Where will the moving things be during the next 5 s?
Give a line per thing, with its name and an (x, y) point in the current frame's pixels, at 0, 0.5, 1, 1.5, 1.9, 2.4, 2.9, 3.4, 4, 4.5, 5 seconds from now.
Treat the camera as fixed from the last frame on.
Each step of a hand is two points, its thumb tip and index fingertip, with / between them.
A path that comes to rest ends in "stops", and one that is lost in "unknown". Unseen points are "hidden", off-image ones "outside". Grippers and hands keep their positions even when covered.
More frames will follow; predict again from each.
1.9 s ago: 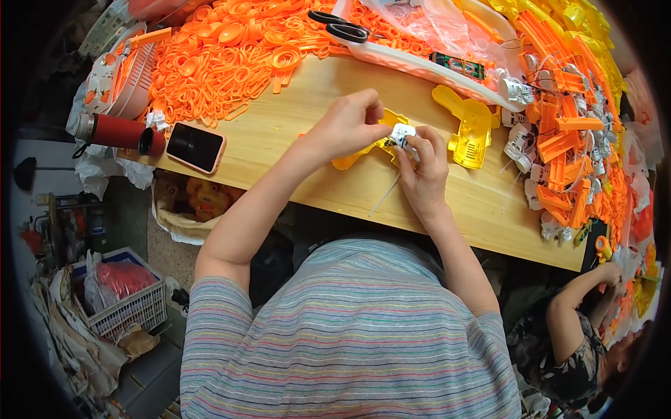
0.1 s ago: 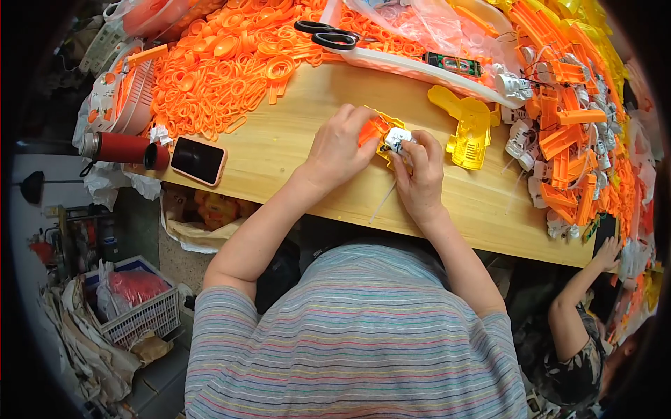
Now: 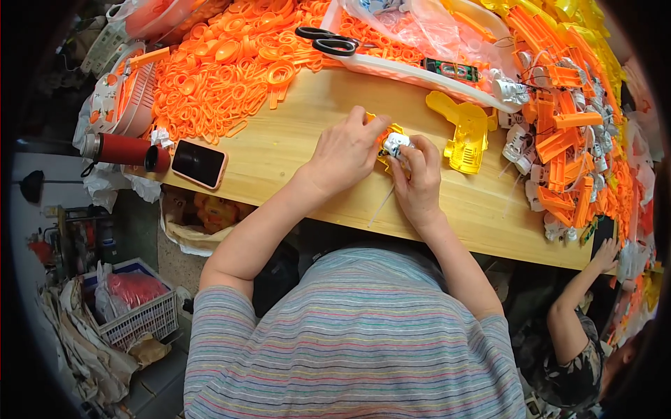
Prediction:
yellow toy gun shell half: (386, 136) (388, 129) (371, 119) (370, 121) (381, 130) (364, 132) (364, 127) (358, 129) (360, 126) (354, 140) (354, 140)
white motor unit with tube: (395, 145) (395, 141) (392, 137) (393, 137) (396, 134) (395, 134) (396, 134) (395, 133) (393, 134) (393, 128) (402, 129)
orange battery holder: (372, 124) (373, 124) (362, 139) stops
green and black battery pack: (451, 69) (451, 69) (451, 69) (451, 69) (451, 69) (451, 69) (451, 69) (451, 69) (451, 69) (465, 44) (349, 76)
orange ring trigger: hidden hidden hidden hidden (399, 85) (379, 155) (382, 153) (381, 153) (364, 156) stops
left hand: (375, 143)/(381, 125) (378, 140)/(378, 132) (396, 52)/(401, 52) (405, 53)/(406, 51) (393, 90)/(389, 85) (372, 162)/(375, 156) (380, 164)/(379, 160) (381, 166)/(379, 160) (432, 60)/(424, 51) (447, 66)/(435, 48) (386, 85)/(358, 81)
right hand: (394, 160)/(404, 147) (398, 156)/(405, 142) (394, 155)/(401, 140) (394, 155)/(402, 141) (397, 150)/(406, 136) (397, 149)/(405, 135) (398, 149)/(406, 135) (398, 150)/(405, 135) (395, 150)/(403, 132) (411, 144)/(403, 125) (388, 175)/(399, 164)

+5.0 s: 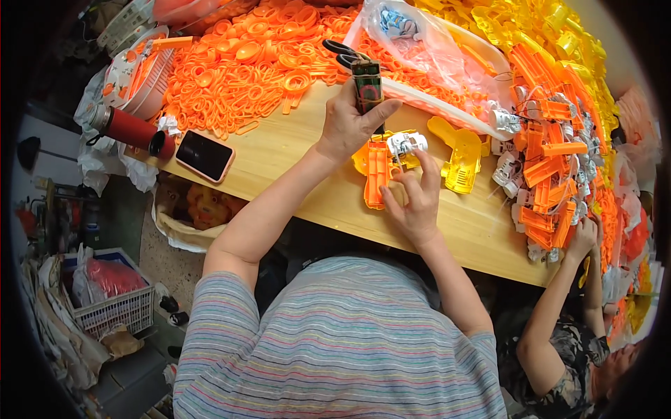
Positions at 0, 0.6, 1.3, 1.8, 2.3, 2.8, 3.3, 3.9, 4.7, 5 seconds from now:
white motor unit with tube: (406, 145) (406, 144) (406, 143) (404, 142) (396, 125) stops
black-handled scissors: (347, 56) (347, 56) (347, 56) (361, 66) (311, 119) (331, 241) (342, 234) (325, 98) (379, 64) (353, 59)
green and black battery pack: (368, 90) (371, 101) (459, 94) (446, 96) stops
left hand: (398, 103)/(372, 96) (397, 114)/(373, 106) (454, 107)/(444, 91) (357, 60)/(353, 51) (307, 139)/(298, 117) (328, 265)/(331, 240) (339, 259)/(339, 238) (320, 115)/(324, 95) (366, 55)/(371, 52) (374, 153)/(388, 146)
right hand: (387, 186)/(399, 177) (388, 183)/(396, 179) (386, 183)/(394, 176) (377, 175)/(387, 173) (385, 194)/(396, 191) (384, 211)/(390, 211) (384, 209)/(390, 210) (383, 223)/(390, 223) (468, 80)/(475, 80) (471, 72)/(478, 73)

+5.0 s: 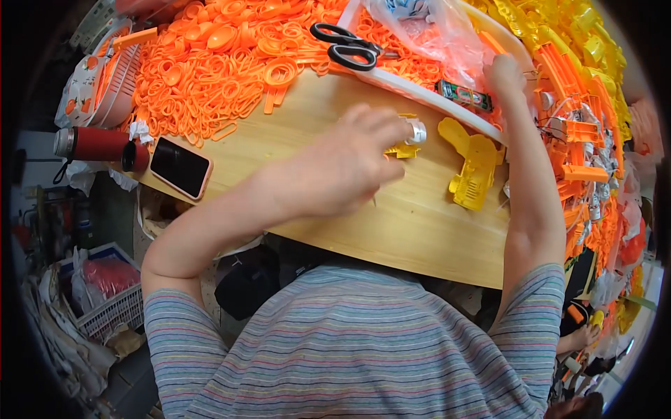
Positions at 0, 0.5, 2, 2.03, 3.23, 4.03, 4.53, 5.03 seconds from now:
small translucent plastic cap: hidden (499, 43) (412, 203) (413, 202) (407, 200) (387, 204) (391, 190) (372, 177)
left hand: (376, 174)/(393, 165) (371, 203)/(366, 197) (401, 204)/(400, 199) (400, 204)/(400, 198) (394, 205)/(399, 196) (377, 216)/(390, 198) (387, 196)/(398, 178) (372, 190)/(380, 164)
right hand: (487, 63)/(495, 64) (497, 40)/(498, 45) (421, 210)/(422, 205) (420, 210)/(421, 205) (406, 213)/(420, 196) (385, 206)/(384, 206) (429, 214)/(432, 220) (416, 182)/(400, 147)

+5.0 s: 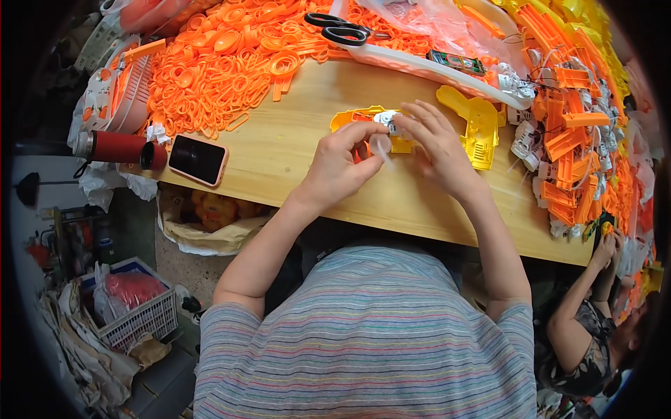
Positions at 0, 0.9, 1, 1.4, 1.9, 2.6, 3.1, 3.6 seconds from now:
yellow toy gun shell half: (359, 119) (356, 123) (356, 121) (356, 119) (347, 126) (256, 108) stops
yellow toy gun shell half: (477, 123) (477, 123) (477, 123) (477, 123) (477, 123) (477, 123) (420, 124) (418, 130)
white motor unit with tube: (388, 122) (382, 121) (383, 120) (382, 118) (376, 119) (287, 105) stops
small translucent plastic cap: (380, 145) (385, 140) (390, 139) (399, 143) (393, 147) (291, 126) stops
left hand: (381, 156)/(385, 131) (375, 155)/(383, 136) (380, 149)/(389, 128) (387, 148)/(400, 136) (384, 157)/(394, 148) (277, 135)/(284, 124) (410, 167)/(422, 135) (405, 174)/(419, 143)
right hand: (423, 148)/(401, 113) (407, 146)/(387, 116) (408, 145)/(388, 115) (411, 144)/(388, 117) (407, 146)/(384, 120) (432, 147)/(440, 115) (460, 154)/(467, 140) (561, 88)/(564, 67)

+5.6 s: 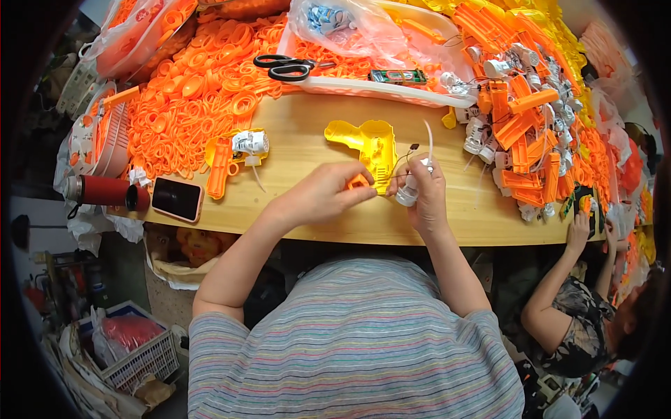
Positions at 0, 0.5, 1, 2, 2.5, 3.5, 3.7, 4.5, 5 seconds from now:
yellow toy gun shell half: (373, 146) (373, 146) (373, 146) (385, 159) (391, 182) (380, 172) (377, 171) (386, 191) (393, 172)
white motor unit with tube: (413, 185) (406, 192) (408, 204) (430, 202) (398, 137) (403, 170) (400, 170) (380, 165) (356, 142)
orange battery holder: (356, 183) (364, 199) (370, 213) (346, 212) (331, 211) (308, 212) (304, 212) (327, 226) (343, 235)
left hand: (372, 188)/(366, 183) (375, 207)/(374, 216) (382, 226)/(372, 213) (399, 210)/(399, 207) (376, 158)/(378, 151) (371, 176)/(366, 172) (372, 181)/(366, 177) (374, 178)/(374, 152) (364, 155)/(358, 138)
right hand: (413, 160)/(409, 163) (418, 161)/(402, 166) (402, 177)/(402, 177) (415, 178)/(409, 159) (370, 126)/(374, 102) (404, 161)/(399, 148) (401, 160)/(396, 149) (382, 198)/(412, 150) (378, 193)/(432, 147)

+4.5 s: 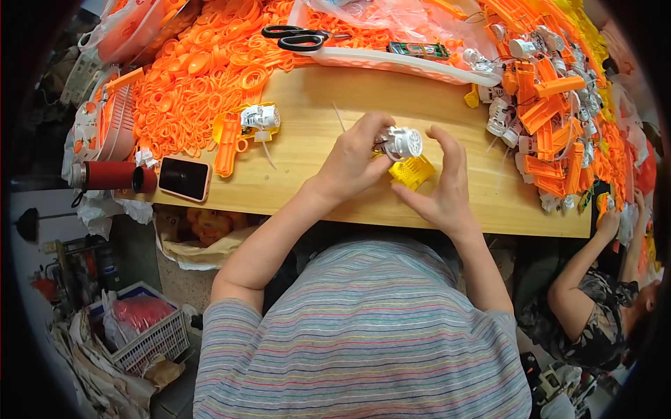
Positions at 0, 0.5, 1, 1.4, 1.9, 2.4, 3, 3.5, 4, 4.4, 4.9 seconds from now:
yellow toy gun shell half: (407, 170) (414, 150) (411, 163) (405, 178) (413, 162) (408, 167) (404, 167) (407, 169) (406, 160) (385, 133) (365, 121)
white motor unit with tube: (402, 142) (377, 117) (407, 107) (418, 127) (397, 139) (401, 143) (391, 143) (431, 133) (426, 143) (396, 132) (395, 131)
orange battery holder: (345, 206) (361, 215) (349, 196) (330, 169) (311, 141) stops
left hand: (394, 156)/(396, 128) (385, 130)/(378, 112) (405, 121)/(396, 90) (411, 142)/(415, 110) (395, 157)/(392, 122) (399, 162)/(397, 125) (390, 163)/(389, 130) (415, 150)/(421, 114) (413, 147)/(430, 120) (383, 136)/(378, 129) (379, 165)/(386, 148)
right hand: (403, 178)/(436, 128) (398, 172)/(458, 126) (406, 153)/(441, 106) (397, 161)/(419, 125) (399, 164)/(435, 121) (393, 174)/(425, 120) (370, 169)/(408, 123) (419, 136)/(440, 127) (422, 152)/(437, 130) (399, 149)/(406, 134) (396, 146)/(402, 136)

